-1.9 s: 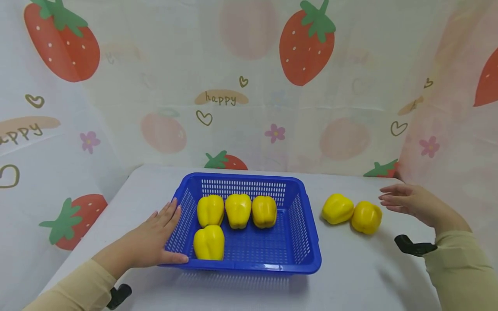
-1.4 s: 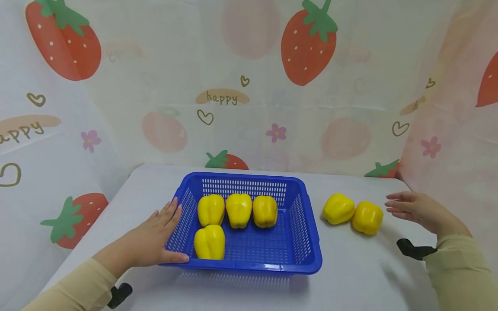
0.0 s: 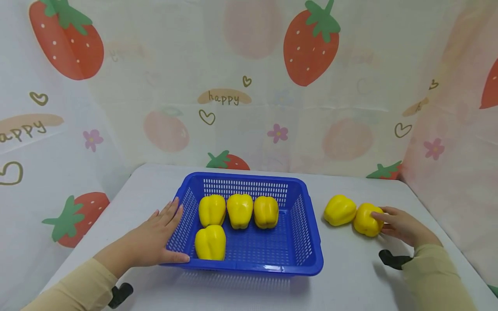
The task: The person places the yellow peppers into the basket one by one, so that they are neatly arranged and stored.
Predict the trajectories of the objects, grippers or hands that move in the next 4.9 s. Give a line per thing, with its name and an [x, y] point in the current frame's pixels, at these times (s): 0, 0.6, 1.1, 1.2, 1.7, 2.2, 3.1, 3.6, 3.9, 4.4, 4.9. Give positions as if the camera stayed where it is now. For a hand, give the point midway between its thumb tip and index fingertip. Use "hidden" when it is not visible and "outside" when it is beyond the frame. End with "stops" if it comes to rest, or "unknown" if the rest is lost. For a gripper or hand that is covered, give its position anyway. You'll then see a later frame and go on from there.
yellow bell pepper: [369, 220] [368, 221] [369, 223] [369, 223] [370, 219] [374, 210] [348, 186] [323, 179] [306, 183] [276, 189] [253, 201]
right hand: [362, 208] [360, 212] [360, 212] [361, 212] [360, 209] [364, 200] [340, 178] [316, 171] [300, 174] [272, 180] [250, 191]

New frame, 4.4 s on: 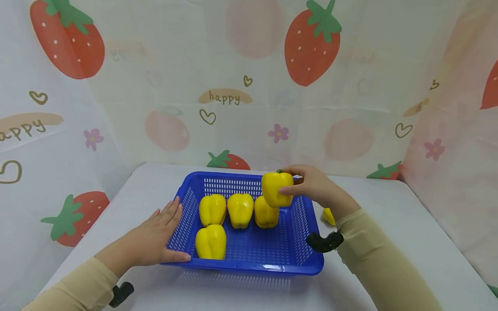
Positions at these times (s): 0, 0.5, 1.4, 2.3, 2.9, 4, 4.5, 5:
yellow bell pepper: [277, 189] [253, 200] [241, 225] [244, 243] [242, 244] stops
right hand: [273, 180] [250, 190] [236, 213] [236, 229] [238, 233] [241, 227] [246, 212] [261, 195]

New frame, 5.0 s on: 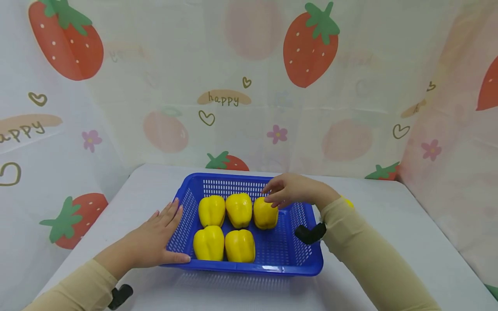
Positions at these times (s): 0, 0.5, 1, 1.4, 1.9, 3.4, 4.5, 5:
yellow bell pepper: [348, 203] [348, 203] [348, 203] [348, 203] [348, 203] [335, 210] [329, 211] [326, 204]
right hand: [260, 196] [279, 185] [305, 181] [322, 183] [333, 188] [336, 203] [327, 200] [323, 193]

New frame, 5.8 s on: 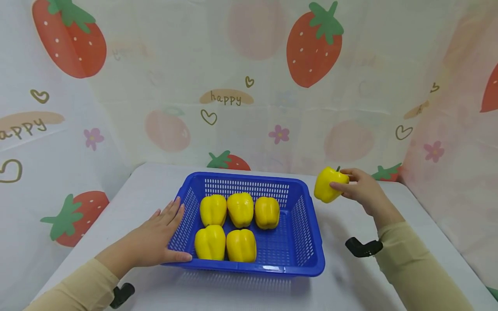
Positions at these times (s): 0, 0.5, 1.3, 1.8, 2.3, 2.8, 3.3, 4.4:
yellow bell pepper: [331, 185] [317, 181] [287, 199] [273, 209] [267, 226] [268, 234] [269, 248] [268, 249]
right hand: [326, 175] [313, 172] [283, 187] [269, 197] [262, 211] [262, 219] [263, 233] [265, 234]

